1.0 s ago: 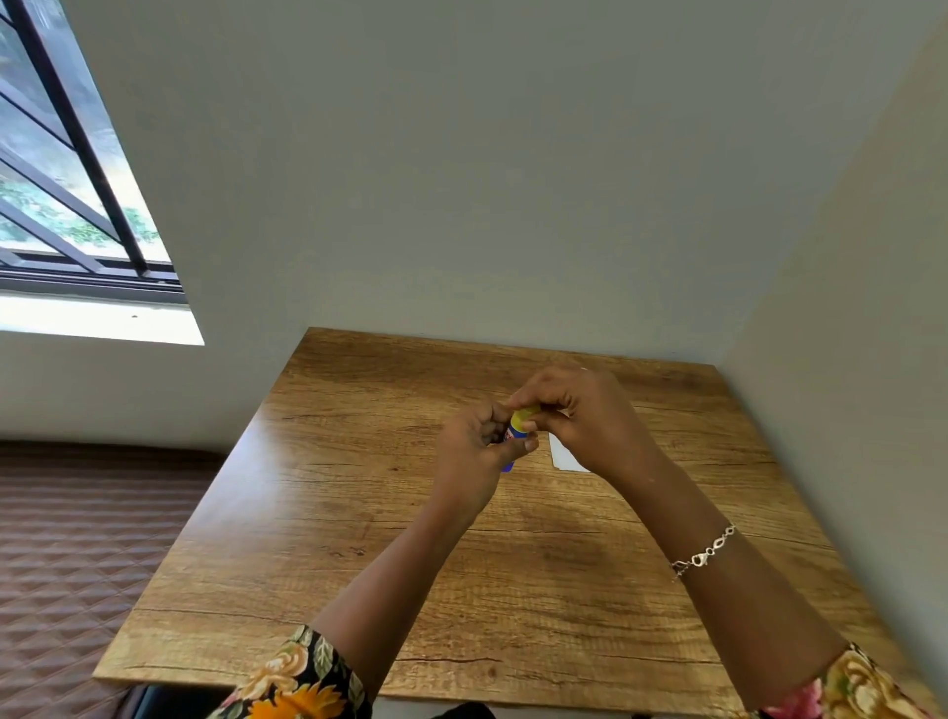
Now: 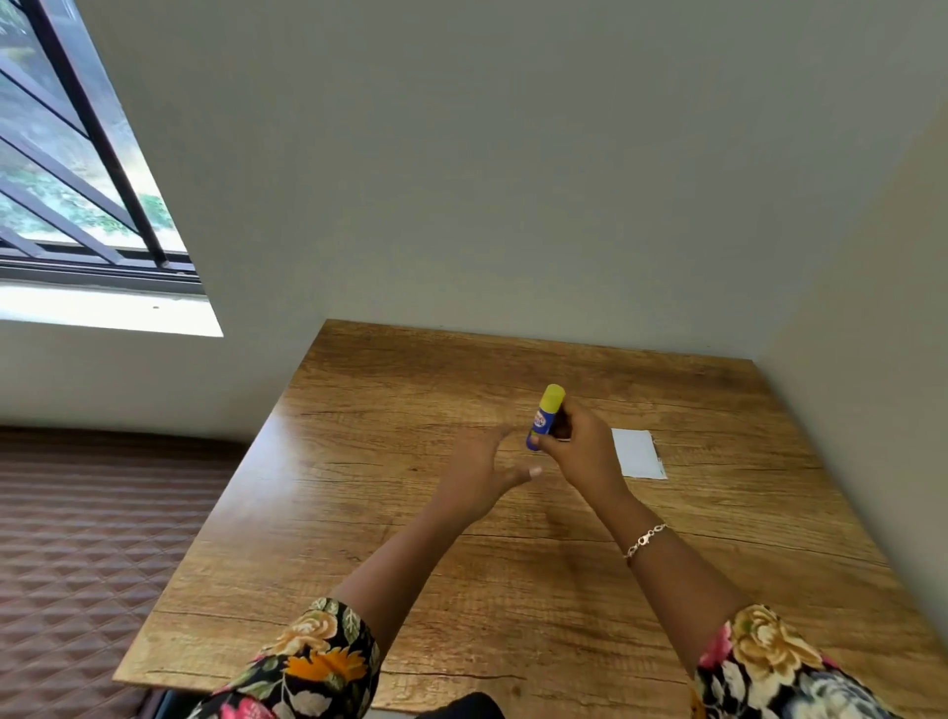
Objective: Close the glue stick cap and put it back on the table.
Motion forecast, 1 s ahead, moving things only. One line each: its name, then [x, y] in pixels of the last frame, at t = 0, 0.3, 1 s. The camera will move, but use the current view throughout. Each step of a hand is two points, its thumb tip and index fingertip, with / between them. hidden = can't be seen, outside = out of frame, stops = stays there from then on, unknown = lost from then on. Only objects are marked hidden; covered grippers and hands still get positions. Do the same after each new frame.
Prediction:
left hand: [540, 464]/[512, 416] [533, 500]/[512, 439] [530, 499]/[508, 444]

